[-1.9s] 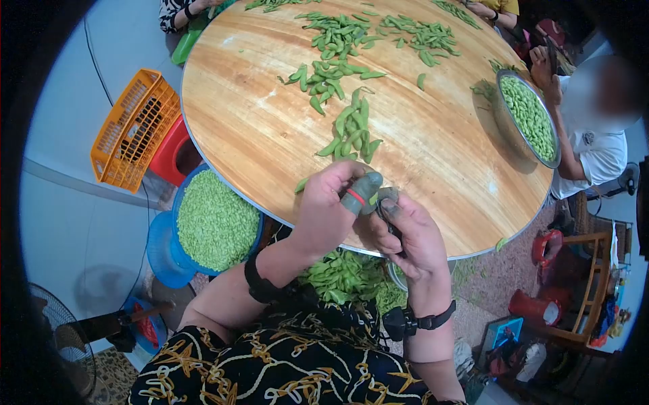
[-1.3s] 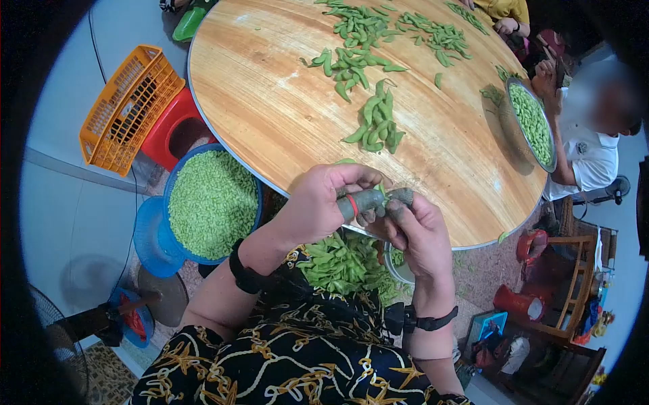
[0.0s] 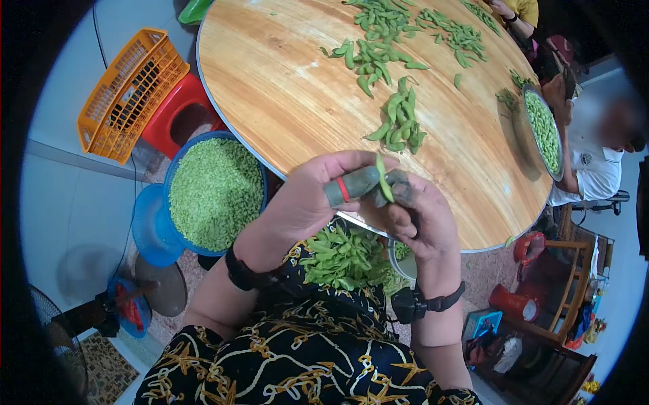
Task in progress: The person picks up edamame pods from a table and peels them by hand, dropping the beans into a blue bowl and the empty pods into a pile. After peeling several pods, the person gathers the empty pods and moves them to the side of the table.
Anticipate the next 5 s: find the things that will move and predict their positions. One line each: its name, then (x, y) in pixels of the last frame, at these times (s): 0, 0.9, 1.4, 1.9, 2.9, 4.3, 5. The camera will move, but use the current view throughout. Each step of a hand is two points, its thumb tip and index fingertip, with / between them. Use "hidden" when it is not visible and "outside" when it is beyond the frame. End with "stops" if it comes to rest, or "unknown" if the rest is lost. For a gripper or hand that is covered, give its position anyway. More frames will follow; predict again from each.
green edamame pod: (383, 178) (389, 195) (393, 182) hidden hidden hidden hidden
green edamame pod: hidden hidden hidden hidden (389, 160) (388, 189) (360, 159)
handful of shelled beans: hidden hidden hidden hidden (349, 165) (365, 186) hidden
left hand: (371, 175)/(379, 164) (398, 212)/(391, 202) (384, 192)/(390, 178) (394, 232)/(412, 204) (372, 171)/(376, 152) (399, 195)/(391, 188) (353, 158)/(362, 148)
right hand: (396, 185)/(384, 193) (399, 209)/(386, 222) (409, 199)/(402, 215) (413, 201)/(407, 205) (390, 167)/(396, 161) (396, 199)/(385, 200) (427, 154)/(437, 158)

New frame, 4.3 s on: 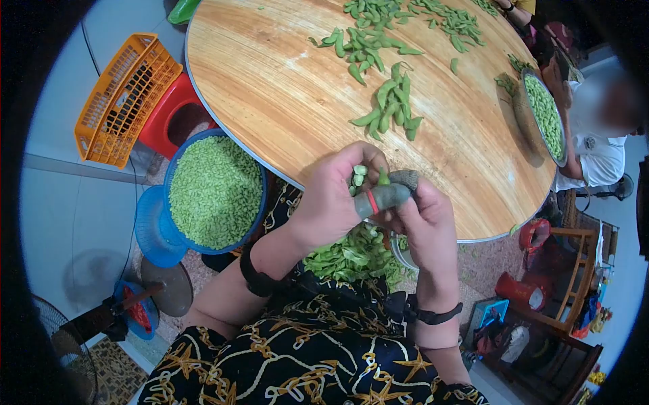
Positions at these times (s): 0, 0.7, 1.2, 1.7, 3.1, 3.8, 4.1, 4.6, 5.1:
green edamame pod: (383, 179) (353, 149) (344, 163) hidden hidden hidden hidden hidden hidden
green edamame pod: (414, 125) (416, 129) (387, 148) (338, 177) (383, 178) hidden hidden hidden hidden
green edamame pod: hidden hidden hidden hidden (414, 129) (403, 154) (397, 169) (399, 204) (382, 180)
left hand: (394, 185)/(385, 177) (345, 148)/(354, 138) (334, 218)/(342, 200) (197, 179)/(202, 171) (395, 199)/(390, 179) (384, 191)/(396, 174) (393, 175)/(390, 163) (397, 190)/(395, 187) (377, 192)/(379, 168)
right hand: (392, 190)/(380, 191) (424, 141)/(435, 145) (396, 164)/(400, 156) (353, 191)/(357, 183) (400, 196)/(393, 193) (418, 172)/(417, 168) (410, 192)/(393, 197) (411, 199)/(399, 212) (397, 195)/(381, 202)

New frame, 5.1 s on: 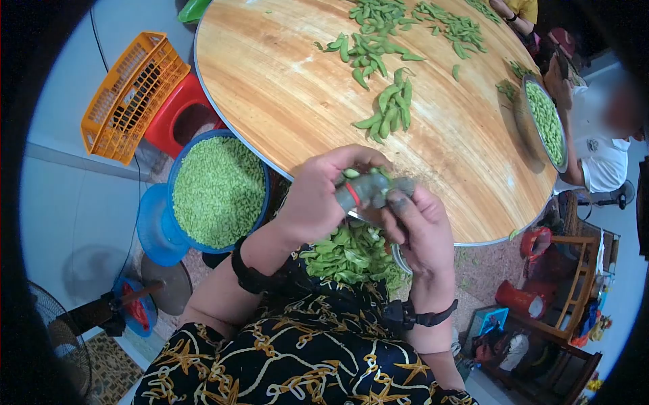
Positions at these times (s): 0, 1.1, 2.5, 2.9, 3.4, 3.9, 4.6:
green edamame pod: hidden hidden (387, 158) (394, 165) (384, 152) (387, 176) (416, 144)
handful of shelled beans: (351, 174) (351, 196) hidden hidden hidden hidden hidden
left hand: (376, 192)/(379, 168) (371, 207)/(379, 176) (384, 157)/(383, 157) (391, 170)/(387, 170) (381, 177)/(379, 145) (385, 180)/(399, 155) (360, 138)/(374, 133)
right hand: (396, 194)/(380, 201) (381, 194)/(378, 186) (413, 179)/(392, 199) (401, 184)/(390, 193) (398, 183)/(388, 181) (401, 171)/(391, 175) (418, 168)/(420, 163)

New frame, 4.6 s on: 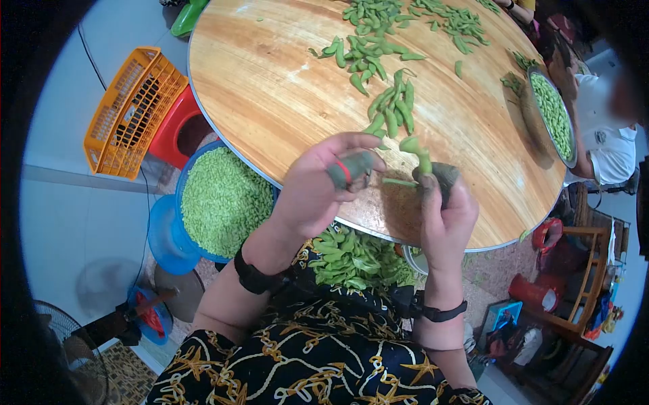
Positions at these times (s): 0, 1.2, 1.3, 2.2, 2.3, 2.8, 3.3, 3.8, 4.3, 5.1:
green edamame pod: (419, 155) (359, 170) (361, 172) (352, 170) (343, 172) hidden hidden hidden hidden hidden
green edamame pod: hidden hidden hidden hidden hidden hidden hidden hidden (409, 129) (390, 182)
left hand: (359, 154)/(374, 146) (367, 188)/(376, 181) (363, 190)/(372, 183) (365, 198)/(366, 178) (361, 191)/(359, 170) (348, 183)/(342, 164) (362, 193)/(363, 174) (231, 175)/(246, 173) (215, 171)/(218, 160) (402, 191)/(394, 189)
right hand: (422, 180)/(423, 175) (389, 201)/(367, 208) (386, 201)/(364, 208) (376, 193)/(366, 198) (376, 185)/(369, 192) (388, 144)/(397, 134) (379, 188)/(382, 187) (381, 152)/(403, 152) (405, 151)/(413, 143) (409, 203)/(397, 218)

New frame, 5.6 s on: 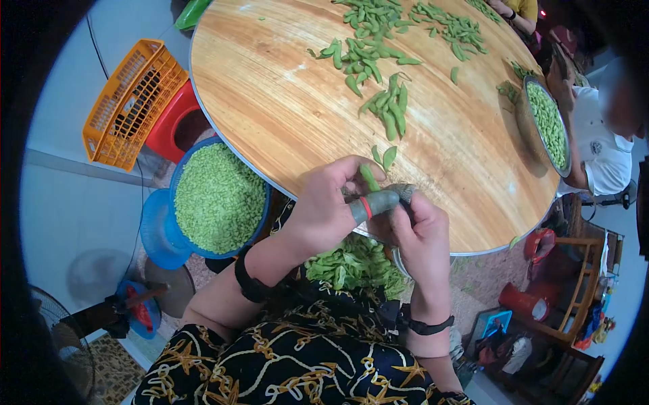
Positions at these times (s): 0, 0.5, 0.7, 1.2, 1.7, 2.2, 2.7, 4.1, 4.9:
green edamame pod: (371, 181) (382, 173) (397, 163) (381, 183) (380, 186) (376, 183) hidden hidden hidden
green edamame pod: (389, 126) (389, 126) (389, 126) (389, 126) (389, 126) (389, 126) (386, 124) (379, 192) (384, 170)
handful of shelled beans: hidden hidden hidden (351, 183) (361, 184) hidden hidden (345, 168) (367, 172)
left hand: (386, 200)/(377, 185) (365, 186)/(375, 154) (356, 173)/(363, 141) (387, 194)/(389, 193) (392, 205)/(386, 187) (369, 179)/(383, 165) (337, 151)/(339, 138) (373, 169)/(373, 165) (384, 183)/(391, 173)
right hand: (391, 202)/(386, 207) (403, 188)/(401, 187) (417, 183)/(414, 180) (393, 206)/(386, 218) (396, 204)/(394, 210) (395, 195)/(389, 195) (391, 142)/(408, 136) (399, 202)/(384, 220) (395, 195)/(390, 203)

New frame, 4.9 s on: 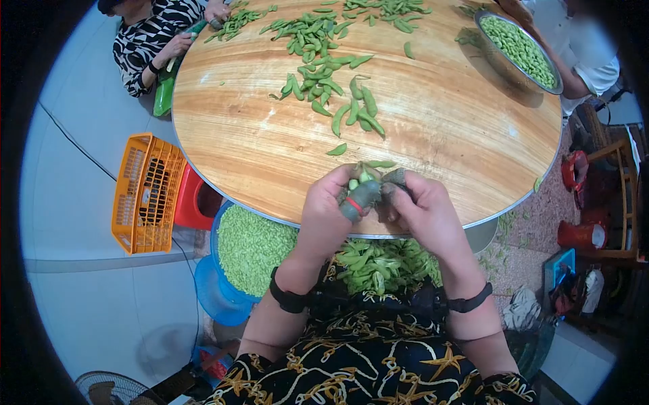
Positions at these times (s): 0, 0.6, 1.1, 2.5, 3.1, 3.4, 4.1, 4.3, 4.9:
green edamame pod: (380, 164) (373, 183) (356, 216) (334, 189) (313, 184) (325, 186) hidden hidden hidden
green edamame pod: hidden hidden hidden (342, 161) (342, 161) (319, 164) (326, 182) (336, 203) (343, 227)
handful of shelled beans: (353, 184) hidden hidden (324, 203) (295, 199) (296, 200) (296, 204) (311, 212) (314, 221)
left hand: (371, 187)/(374, 175) (360, 192)/(367, 184) (349, 209)/(374, 201) (354, 200)/(350, 187) (320, 195)/(316, 180) (315, 196)/(315, 186) (322, 195)/(308, 174) (337, 216)/(325, 192) (335, 229)/(338, 207)
right hand: (387, 193)/(387, 202) (397, 172)/(385, 168) (383, 202)/(379, 196) (358, 205)/(355, 216) (335, 202)/(337, 187) (340, 190)/(337, 190) (345, 207)/(350, 201) (350, 216)/(362, 217) (357, 230)/(353, 235)

